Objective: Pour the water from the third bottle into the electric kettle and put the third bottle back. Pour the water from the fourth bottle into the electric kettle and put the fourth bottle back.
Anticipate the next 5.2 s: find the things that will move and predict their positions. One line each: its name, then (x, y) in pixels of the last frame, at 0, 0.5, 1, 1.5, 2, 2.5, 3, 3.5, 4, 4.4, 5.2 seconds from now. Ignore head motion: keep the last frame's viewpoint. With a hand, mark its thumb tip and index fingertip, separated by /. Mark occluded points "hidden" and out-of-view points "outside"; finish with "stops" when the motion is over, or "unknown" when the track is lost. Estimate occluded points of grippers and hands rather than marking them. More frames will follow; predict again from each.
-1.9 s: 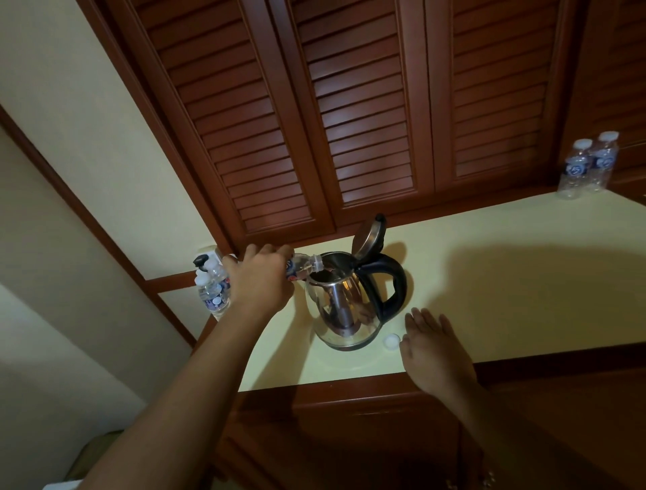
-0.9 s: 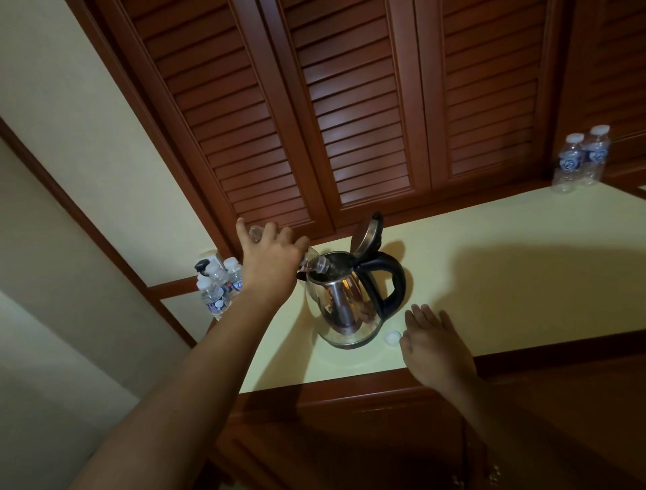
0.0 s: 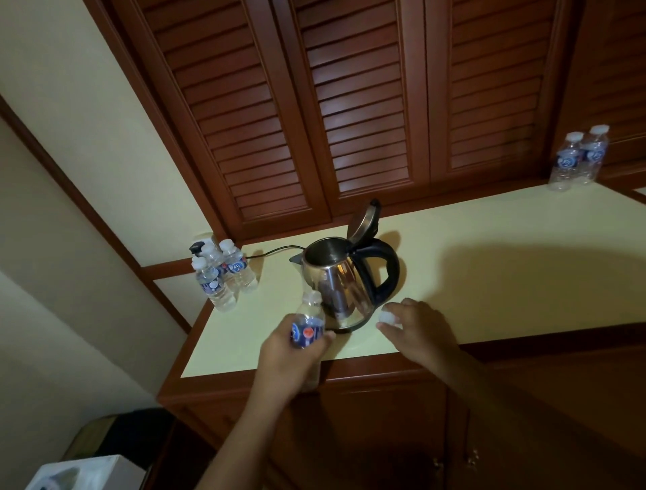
small clear water bottle with blue label: (308, 337) (367, 339) (422, 314) (475, 277) (519, 253) (562, 222) (638, 187) outside (609, 167) (606, 164) hidden
white bottle cap: (388, 317) (385, 294) (441, 273) (498, 238) hidden hidden hidden outside (616, 143) (615, 137) hidden
left hand: (331, 333)/(317, 330) (394, 346)/(379, 319) (452, 327)/(443, 305) (499, 289)/(490, 278) (542, 252)/(517, 224) (593, 225)/(570, 198) outside/(634, 177) outside (637, 174)/(612, 169) (629, 177)/(602, 173) (455, 250)/(453, 232)
right hand: (377, 322)/(382, 311) (383, 303)/(386, 287) (440, 277)/(431, 259) (495, 233)/(494, 242) (530, 196)/(554, 231) (585, 166)/(610, 196) outside outside outside outside (491, 241)/(463, 230)

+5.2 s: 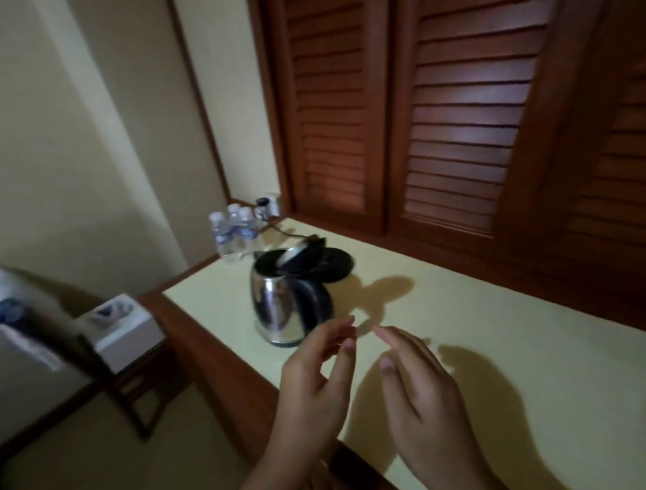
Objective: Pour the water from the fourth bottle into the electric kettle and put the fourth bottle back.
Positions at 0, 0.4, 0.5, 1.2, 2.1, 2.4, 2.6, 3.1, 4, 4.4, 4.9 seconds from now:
small clear water bottle with blue label: (224, 238) (224, 238) (224, 238) (225, 239) (235, 258) (246, 265) (249, 274) (245, 299) (243, 273) (258, 254) (261, 248)
white bottle cap: (216, 217) (216, 217) (216, 217) (217, 218) (208, 205) (209, 217) (210, 222) hidden hidden hidden (305, 364)
left hand: (351, 341)/(357, 321) (212, 284)/(216, 268) (198, 266)/(200, 254) (214, 238)/(208, 225) (193, 242)/(226, 256) (206, 253)/(235, 256) (218, 269)/(234, 256) (218, 295)/(234, 282) (226, 275)/(231, 262) (244, 269)/(249, 251) (245, 260)/(253, 240)
right hand: (385, 360)/(370, 326) (226, 308)/(218, 283) (207, 282)/(200, 261) (205, 217)/(219, 216) (193, 198)/(202, 202) (200, 214)/(200, 207) (203, 228)/(198, 214) (290, 371)/(287, 369) (278, 354)/(336, 345) stops

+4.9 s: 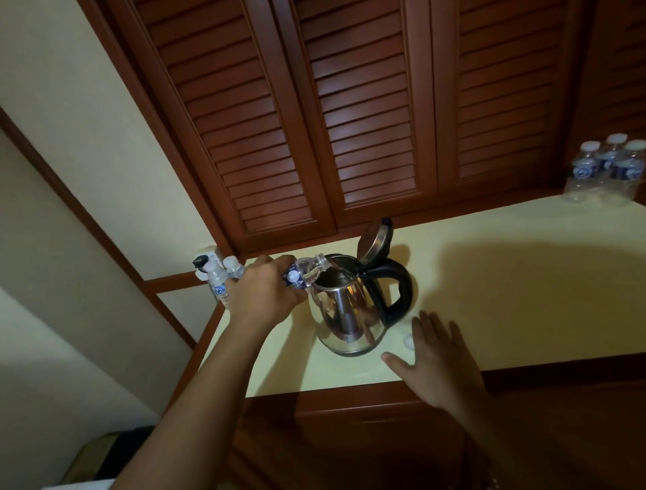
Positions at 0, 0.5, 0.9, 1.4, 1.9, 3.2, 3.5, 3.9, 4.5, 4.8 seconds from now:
small clear water bottle with blue label: (295, 276) (291, 274) (293, 270) (293, 266) (299, 258) (383, 372) (413, 361) (469, 335) outside (645, 191)
white bottle cap: (410, 341) (410, 341) (410, 341) (410, 341) (410, 341) (396, 333) (429, 320) (518, 254) (607, 187) (641, 162)
left hand: (304, 286)/(297, 266) (295, 286)/(293, 256) (293, 280)/(295, 250) (287, 283)/(291, 247) (279, 273)/(297, 245) (409, 385)/(399, 358) (433, 364)/(434, 344) (496, 341)/(495, 341) outside outside
right hand: (386, 352)/(416, 312) (387, 350)/(415, 311) (389, 350)/(415, 312) (390, 348)/(415, 311) (394, 348)/(417, 318) (398, 332)/(397, 326) (436, 322)/(419, 301) (478, 288)/(518, 317) outside outside

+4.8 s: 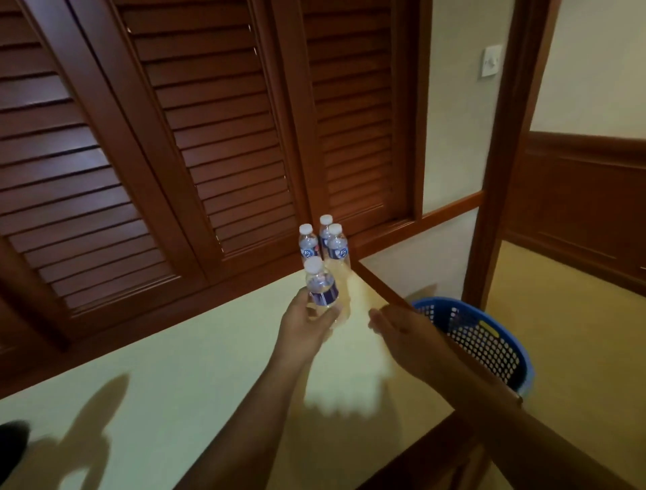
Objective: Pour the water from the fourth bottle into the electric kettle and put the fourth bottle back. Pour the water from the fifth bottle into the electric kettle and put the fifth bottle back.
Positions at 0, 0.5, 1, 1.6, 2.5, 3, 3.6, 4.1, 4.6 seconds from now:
small clear water bottle with blue label: (323, 292) (322, 268) (318, 268) (319, 265) hidden hidden hidden hidden hidden
white bottle cap: (313, 265) (316, 247) (311, 249) (312, 245) hidden hidden hidden hidden hidden
left hand: (341, 303)/(329, 288) (338, 279)/(322, 269) (341, 281)/(313, 263) (336, 282)/(304, 268) outside outside outside outside unknown
right hand: (373, 311)/(370, 329) (370, 332)/(364, 336) (367, 333)/(362, 337) (369, 334)/(362, 336) outside unknown

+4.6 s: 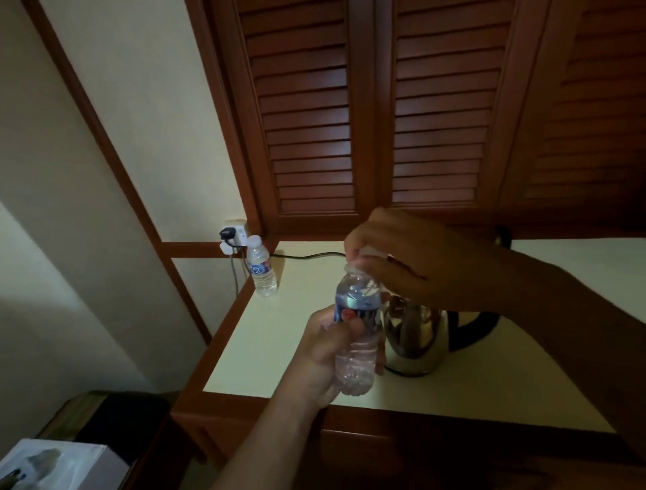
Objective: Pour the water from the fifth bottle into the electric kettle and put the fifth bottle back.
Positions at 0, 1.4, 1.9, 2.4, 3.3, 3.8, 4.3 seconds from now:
small clear water bottle with blue label: (356, 328) (386, 332) (372, 297) (363, 275) (357, 261) (358, 256) (368, 246)
white bottle cap: (361, 259) hidden hidden (488, 378) stops
left hand: (379, 326)/(385, 316) (415, 338)/(407, 308) (403, 312)/(384, 276) (378, 293)/(367, 261) (358, 279)/(362, 239) (354, 273)/(363, 233) (343, 262)/(367, 230)
right hand: (360, 255)/(349, 258) (495, 373)/(504, 339) (471, 389)/(499, 339) (480, 386)/(503, 338) (476, 383)/(500, 337) stops

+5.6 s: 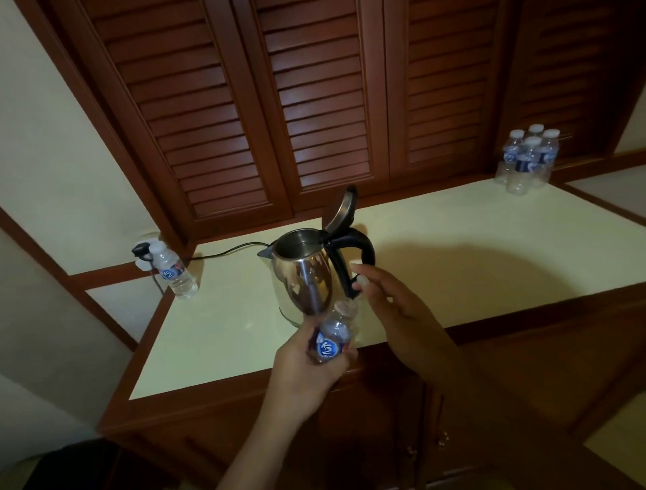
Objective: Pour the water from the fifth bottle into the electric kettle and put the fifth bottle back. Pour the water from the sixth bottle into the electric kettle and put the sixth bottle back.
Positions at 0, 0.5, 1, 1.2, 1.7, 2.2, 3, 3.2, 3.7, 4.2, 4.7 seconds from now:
small clear water bottle with blue label: (329, 343) (368, 315) (447, 274) (500, 220) (585, 175) (574, 168) (572, 159) (572, 159) hidden hidden hidden
white bottle cap: (356, 267) (385, 275) (469, 232) (497, 210) (544, 173) (573, 150) (575, 138) (575, 138) hidden hidden hidden
left hand: (354, 352)/(339, 319) (389, 329)/(381, 300) (462, 285)/(463, 280) (516, 233)/(504, 228) (588, 197)/(578, 175) (584, 183)/(559, 180) (542, 201)/(542, 202) (494, 221)/(507, 208) (385, 286)/(389, 265) (204, 309)/(197, 293) (181, 282)/(148, 276)
right hand: (368, 286)/(352, 268) (384, 279)/(385, 272) (459, 235)/(468, 243) (508, 180)/(534, 210) (596, 130)/(624, 155) (609, 186)/(594, 185) (577, 202)/(564, 196) (525, 218)/(509, 207) (433, 263)/(412, 248) (234, 285)/(217, 267) (158, 267)/(158, 255)

